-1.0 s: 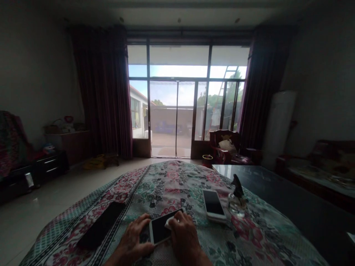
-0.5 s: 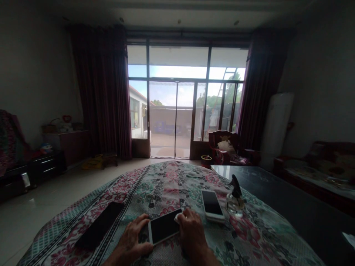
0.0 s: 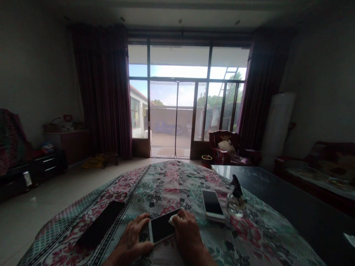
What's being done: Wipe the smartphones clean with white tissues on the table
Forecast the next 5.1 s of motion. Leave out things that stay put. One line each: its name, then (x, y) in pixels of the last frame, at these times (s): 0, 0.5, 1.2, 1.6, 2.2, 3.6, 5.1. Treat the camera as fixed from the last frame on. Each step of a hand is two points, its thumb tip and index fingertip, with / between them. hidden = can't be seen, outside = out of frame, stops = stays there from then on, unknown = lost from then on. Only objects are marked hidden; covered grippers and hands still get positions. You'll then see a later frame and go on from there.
crumpled white tissue: (172, 219) (176, 217) (177, 214) (175, 216) (175, 215) (179, 215) hidden
left hand: (146, 244)/(148, 220) (148, 244)/(150, 220) (147, 243)/(149, 221) (147, 244)/(150, 221) (147, 245)/(150, 221) (147, 242)/(149, 220) (148, 236)/(154, 221)
right hand: (175, 222)/(172, 225) (182, 222)/(176, 221) (181, 216)/(178, 220) (180, 222)/(175, 220) (179, 218)/(174, 220) (183, 221)/(178, 221) (169, 216)/(163, 215)

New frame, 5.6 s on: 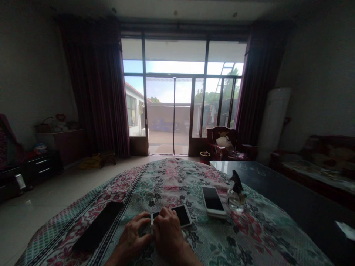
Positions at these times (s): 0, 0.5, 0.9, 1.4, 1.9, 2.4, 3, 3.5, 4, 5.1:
crumpled white tissue: hidden hidden (157, 222) (159, 222) (160, 223) (162, 223) (173, 214) (160, 221) hidden (171, 215)
left hand: (149, 235)/(153, 221) (153, 233)/(155, 224) (151, 233)/(153, 224) (153, 231)/(154, 227) (151, 231)/(152, 227) (148, 233)/(152, 213) stops
right hand: (156, 225)/(154, 226) (158, 210)/(156, 213) (155, 228)/(154, 228) (157, 210)/(156, 215) (157, 225)/(155, 226) (164, 224)/(162, 227) (179, 218)/(174, 218) (160, 225)/(160, 227) (191, 206)/(186, 209) (175, 219)/(169, 219)

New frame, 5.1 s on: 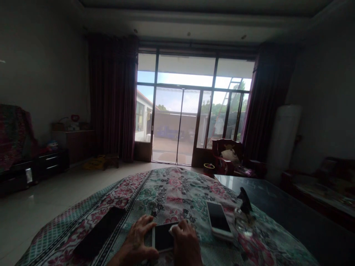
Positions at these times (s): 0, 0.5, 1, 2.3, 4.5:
crumpled white tissue: (173, 229) (178, 224) (165, 230) (167, 226) (179, 219)
right hand: (178, 234)/(171, 234) (185, 227)/(178, 229) (174, 233)/(168, 234) (168, 241)/(164, 232) (186, 236)/(177, 222)

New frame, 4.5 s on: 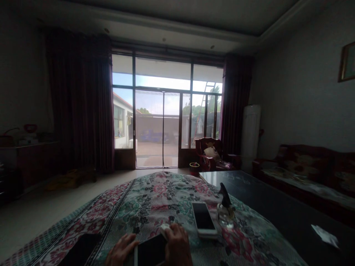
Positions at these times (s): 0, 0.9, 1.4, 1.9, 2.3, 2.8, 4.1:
white smartphone: (155, 249) (157, 250) (157, 250) (158, 249) (157, 249) (160, 241) (158, 242)
crumpled white tissue: (165, 229) (151, 240) (165, 230) (148, 244) (168, 226) (151, 230) (163, 223)
left hand: outside/(138, 243) outside/(138, 243) outside/(138, 243) outside/(138, 243) outside/(139, 239) (140, 264)/(142, 236) (141, 263)/(141, 235)
right hand: (172, 247)/(163, 233) (159, 261)/(148, 246) (170, 245)/(163, 240) (156, 263)/(146, 251) (175, 241)/(166, 229) (157, 244)/(150, 235) (166, 235)/(160, 226)

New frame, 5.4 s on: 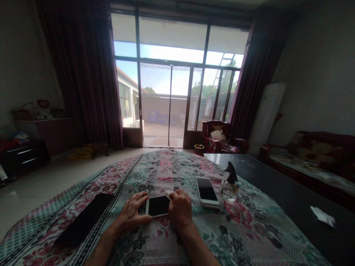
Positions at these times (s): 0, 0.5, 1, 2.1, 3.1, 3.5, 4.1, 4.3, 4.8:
crumpled white tissue: (169, 194) (153, 199) (179, 192) (176, 190) (167, 193) (165, 193) (171, 185) (169, 187) (167, 199)
left hand: (149, 217)/(150, 198) (148, 218)/(149, 198) (152, 221)/(148, 203) (159, 228)/(156, 200) (158, 229)/(156, 201) (156, 227)/(157, 202) (160, 225)/(158, 201) stops
right hand: (174, 200)/(169, 198) (158, 208)/(151, 203) (185, 200)/(179, 197) (182, 199)/(176, 190) (172, 198)/(166, 198) (168, 200)/(162, 199) (174, 190)/(169, 190) (172, 193)/(166, 192) (172, 206)/(166, 207)

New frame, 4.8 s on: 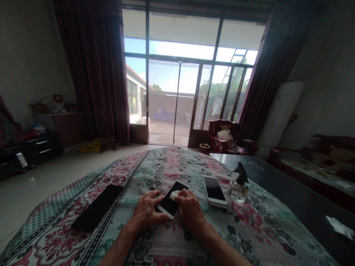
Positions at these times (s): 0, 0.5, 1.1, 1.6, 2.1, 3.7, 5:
white smartphone: (173, 199) (173, 199) (173, 199) (174, 197) (175, 197) (177, 186) (216, 189)
crumpled white tissue: (174, 195) (181, 185) (178, 185) (168, 194) (182, 188) hidden (183, 202)
left hand: (168, 220)/(166, 197) (168, 215)/(167, 197) (169, 217)/(167, 197) (167, 215)/(167, 199) (170, 215)/(168, 200) (168, 197)/(168, 186) unknown
right hand: (180, 202)/(173, 202) (185, 191)/(179, 191) (182, 191)/(176, 192) (172, 201)/(166, 200) (184, 196)/(180, 191) (181, 200)/(181, 189) (221, 201)/(221, 192)

